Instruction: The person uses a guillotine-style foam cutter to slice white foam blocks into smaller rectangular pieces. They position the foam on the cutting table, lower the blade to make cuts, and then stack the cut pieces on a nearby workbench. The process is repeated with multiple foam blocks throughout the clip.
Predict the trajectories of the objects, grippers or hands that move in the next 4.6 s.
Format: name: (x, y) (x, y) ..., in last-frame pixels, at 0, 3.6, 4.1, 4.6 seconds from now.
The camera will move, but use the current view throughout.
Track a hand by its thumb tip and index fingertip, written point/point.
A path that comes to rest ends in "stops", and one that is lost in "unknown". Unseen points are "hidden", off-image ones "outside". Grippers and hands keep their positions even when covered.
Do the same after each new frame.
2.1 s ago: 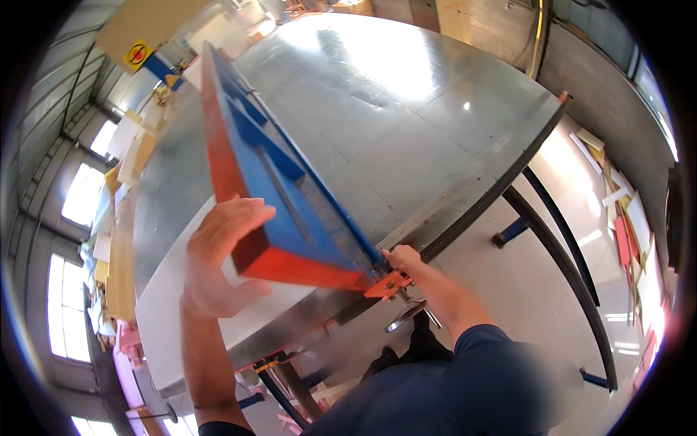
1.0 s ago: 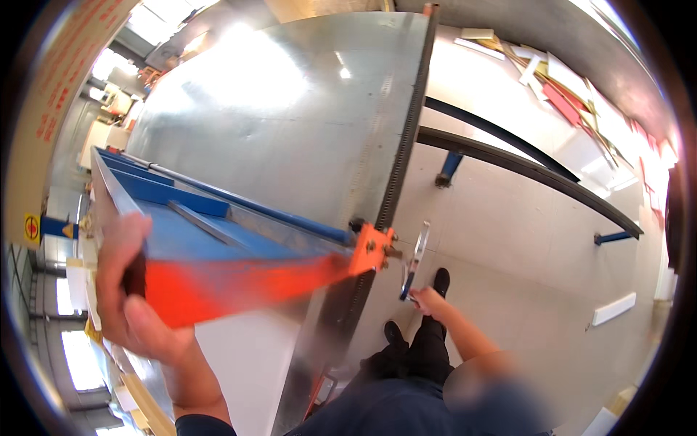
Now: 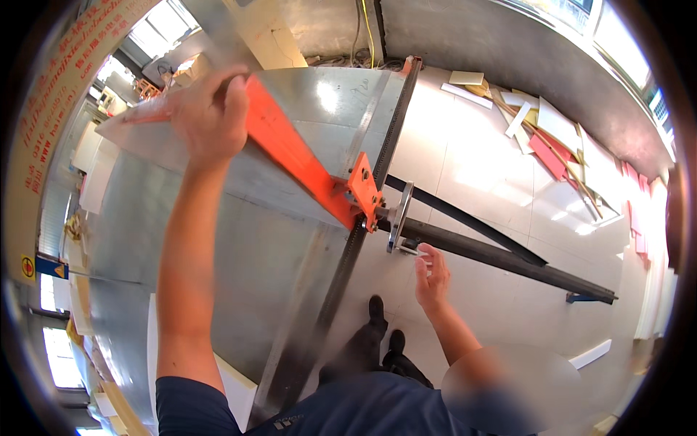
red and blue metal guide fence: (245, 153) hidden hidden (340, 75)
chrome handwheel: (400, 218) (432, 107) stops
right hand: (420, 259)/(424, 247) (439, 92)/(441, 94) (438, 92)/(441, 89) (424, 71)/(426, 68)

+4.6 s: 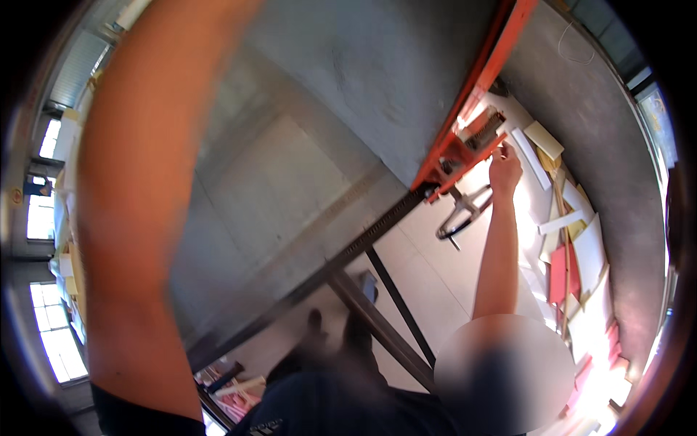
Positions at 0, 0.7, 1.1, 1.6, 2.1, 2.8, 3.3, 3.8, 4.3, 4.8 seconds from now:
red and blue metal guide fence: (387, 76) (368, 63) (281, 14) (275, 8) stops
large white foam sheet: hidden (117, 322) (117, 322) (117, 322) (117, 322) (117, 322) (103, 342) (137, 283) (163, 253) (175, 234)
right hand: (492, 149)/(498, 143) (445, 124)/(446, 128) (481, 132)/(481, 136) (425, 312)/(434, 302) (348, 290)/(350, 276) (191, 319)/(198, 314) (131, 321)/(137, 317) (308, 229)/(287, 209) (260, 249)/(271, 244) (276, 227)/(302, 226)

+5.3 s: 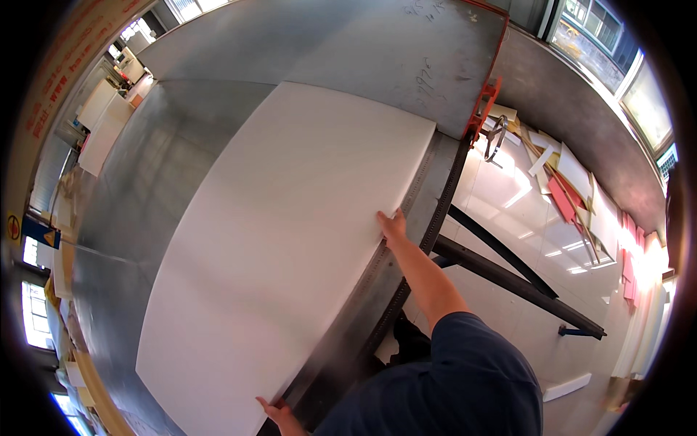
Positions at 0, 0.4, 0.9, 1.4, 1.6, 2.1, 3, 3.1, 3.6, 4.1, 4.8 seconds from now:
large white foam sheet: (278, 242) (278, 242) (276, 242) (282, 238) (274, 251) (241, 310) (235, 330) (235, 338) (234, 334) (234, 315) (219, 349)
left hand: (254, 397)/(261, 388) (259, 396)/(264, 387) (258, 395)/(263, 388) (257, 395)/(264, 388) (262, 399)/(268, 391) (258, 430)/(269, 429) (255, 426)/(261, 427) (254, 428)/(261, 429) (256, 422)/(262, 423) (275, 422)/(280, 422) outside
right hand: (379, 213)/(391, 209) (382, 214)/(393, 210) (379, 212)/(390, 208) (380, 214)/(392, 210) (376, 215)/(391, 210) (367, 265)/(374, 277) (334, 304)/(340, 308) (333, 300)/(338, 302) (338, 293)/(342, 300) (330, 286)/(339, 295) (284, 383)/(297, 383)

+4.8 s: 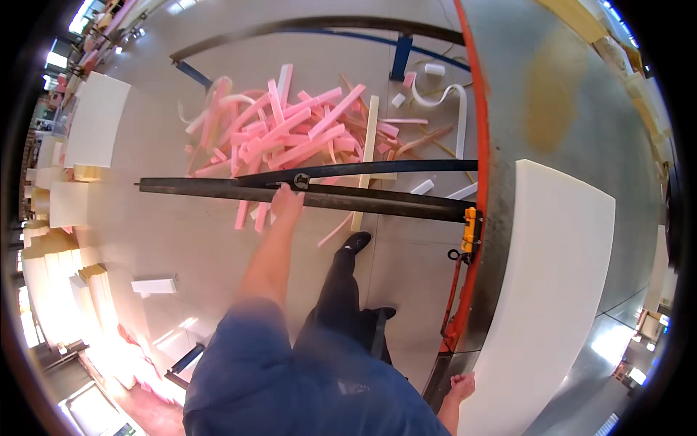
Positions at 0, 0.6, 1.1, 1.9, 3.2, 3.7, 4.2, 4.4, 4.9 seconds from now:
blue tape measure: (301, 182) (322, 183) (456, 346) (461, 404) (470, 361) (473, 376) (464, 357) stops
left hand: (302, 196)/(289, 192) (328, 191)/(321, 187) (449, 342)/(445, 340) (513, 224)/(510, 228) (500, 199)/(496, 202) (502, 210)/(498, 218) (503, 190)/(500, 195) stops
right hand: (473, 371)/(461, 376) (439, 343)/(448, 343) (442, 344)/(464, 334) (457, 390)/(455, 388) (472, 359)/(466, 361) (467, 367)/(461, 370) (474, 361)/(470, 360) stops

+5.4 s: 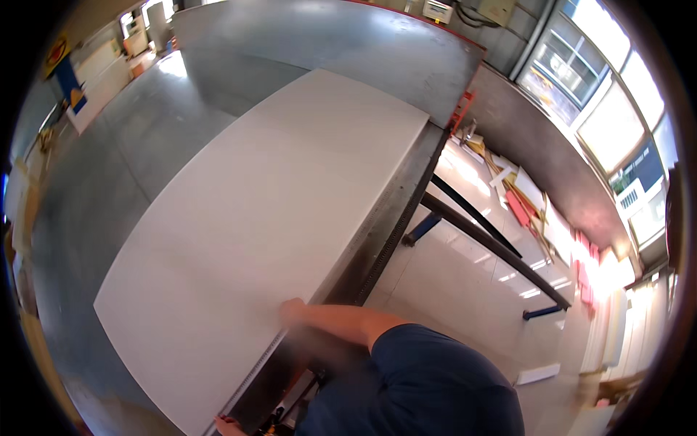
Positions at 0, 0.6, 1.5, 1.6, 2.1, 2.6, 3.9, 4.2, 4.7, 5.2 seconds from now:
blue tape measure: (289, 318) (281, 320) (302, 308) (304, 304) (303, 342) (310, 409) hidden hidden hidden hidden
left hand: (214, 414)/(218, 414) (210, 412)/(216, 412) (224, 412)/(228, 410) (223, 407)/(231, 404) (253, 389)/(260, 387) (293, 416)/(305, 404) outside outside (248, 399)/(237, 399) (245, 385)/(238, 385)
right hand: (292, 323)/(289, 321) (282, 326)/(283, 325) (297, 313)/(299, 308) (300, 306)/(302, 302) (294, 348)/(298, 348) (282, 419)/(283, 417) (348, 432)/(344, 422) (351, 393)/(353, 385) (321, 316)/(323, 311) (309, 299)/(309, 291)

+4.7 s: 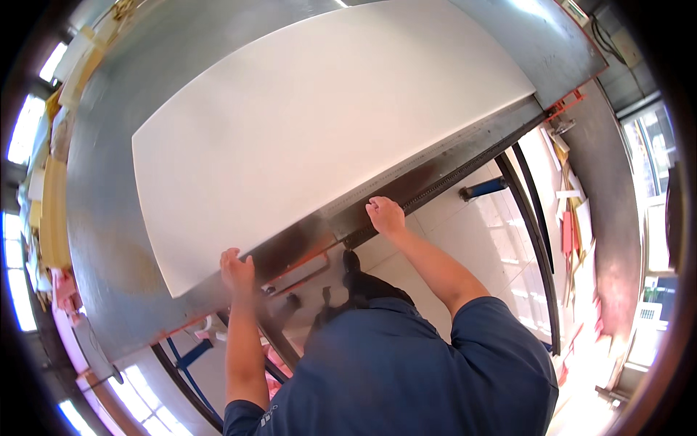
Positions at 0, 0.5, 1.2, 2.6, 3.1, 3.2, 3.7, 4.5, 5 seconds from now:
large white foam sheet: (316, 125) (345, 94) (350, 91) (264, 135) (303, 104) (303, 96) (290, 89) (282, 80) (275, 56)
sliding metal cutting table: (185, 49) (185, 49) (185, 49) (200, 36) (195, 42) (209, 22) (204, 28) (202, 20) (209, 9)
left hand: (249, 261)/(238, 256) (253, 247)/(246, 245) (258, 249)/(246, 248) (271, 245)/(266, 244) (247, 210)/(230, 195) (245, 214)/(227, 198) (243, 216)/(224, 198) (238, 196)/(221, 179) (230, 151)/(215, 139)
right hand: (369, 206)/(372, 203) (365, 185)/(369, 178) (349, 184)/(360, 164) (370, 173)/(378, 155) (360, 177)/(369, 154) (355, 180)/(365, 157) (351, 180)/(361, 158) (345, 160)/(355, 140) (328, 121)/(337, 103)

